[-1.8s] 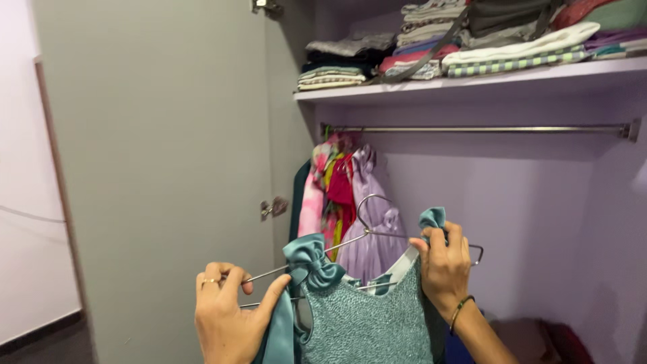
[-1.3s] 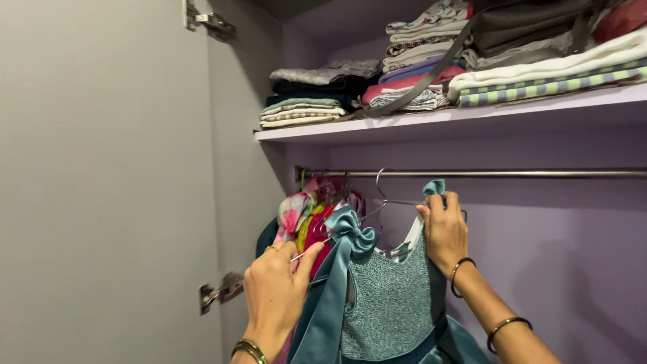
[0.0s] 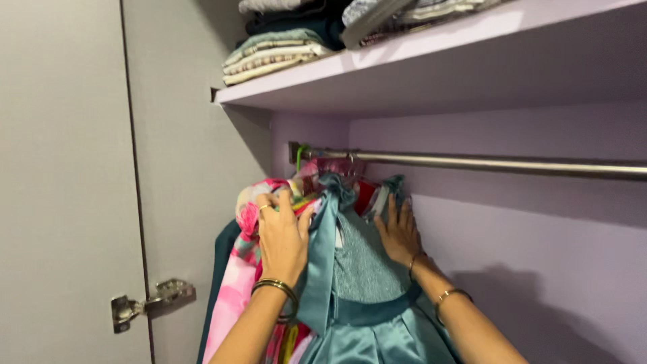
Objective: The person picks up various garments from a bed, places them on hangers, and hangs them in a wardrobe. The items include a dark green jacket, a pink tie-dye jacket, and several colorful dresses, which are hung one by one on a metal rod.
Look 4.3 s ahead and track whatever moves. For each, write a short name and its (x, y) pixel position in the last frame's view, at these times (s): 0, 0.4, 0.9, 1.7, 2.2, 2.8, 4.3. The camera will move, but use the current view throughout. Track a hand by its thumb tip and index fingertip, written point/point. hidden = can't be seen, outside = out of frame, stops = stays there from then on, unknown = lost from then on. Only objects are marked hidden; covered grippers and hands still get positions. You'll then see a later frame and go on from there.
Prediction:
teal satin dress on hanger: (372, 301) (380, 296) (364, 304) (374, 296) outside stops
left hand: (313, 206)/(291, 190) outside/(383, 337) outside/(360, 345) outside outside unknown
right hand: (375, 217)/(392, 193) outside/(420, 339) outside/(393, 329) outside outside unknown

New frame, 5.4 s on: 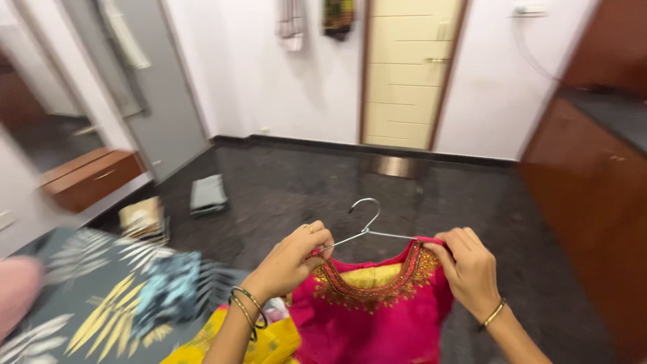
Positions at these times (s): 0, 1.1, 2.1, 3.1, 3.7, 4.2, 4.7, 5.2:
left hand: (326, 263)/(326, 253) outside unknown

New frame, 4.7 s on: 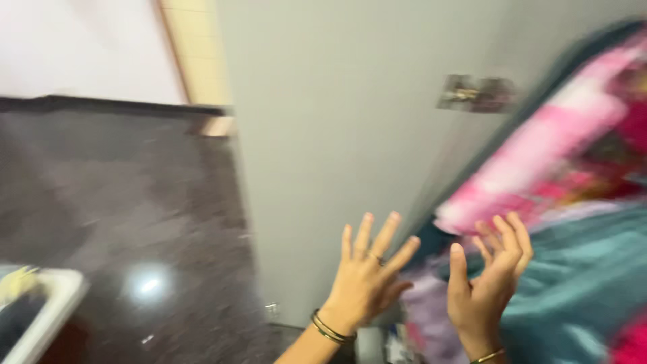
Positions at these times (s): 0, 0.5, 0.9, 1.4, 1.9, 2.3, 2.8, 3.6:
left hand: (406, 286)/(414, 241) outside outside outside outside outside outside outside
right hand: (457, 243)/(498, 216) (18, 296)/(18, 260) outside outside outside outside outside outside

